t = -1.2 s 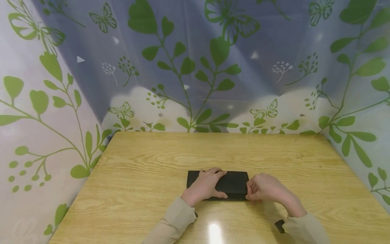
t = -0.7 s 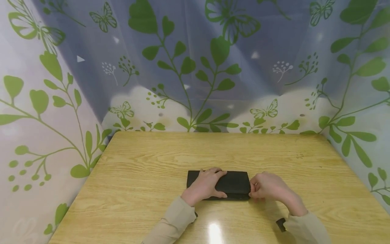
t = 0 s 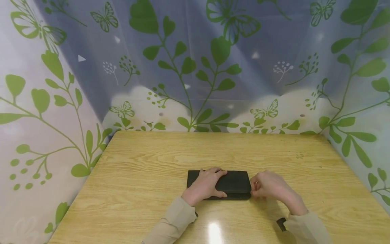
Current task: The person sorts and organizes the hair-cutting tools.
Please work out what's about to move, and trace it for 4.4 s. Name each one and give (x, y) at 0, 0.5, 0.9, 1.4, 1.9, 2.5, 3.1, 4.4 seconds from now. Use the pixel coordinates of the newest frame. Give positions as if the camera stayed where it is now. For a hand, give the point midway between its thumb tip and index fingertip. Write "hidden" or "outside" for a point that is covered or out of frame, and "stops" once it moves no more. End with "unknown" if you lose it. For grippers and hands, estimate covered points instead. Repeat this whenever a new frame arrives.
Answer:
right hand: (250, 190) (252, 187) (253, 184) (251, 183) (251, 180) (250, 177) stops

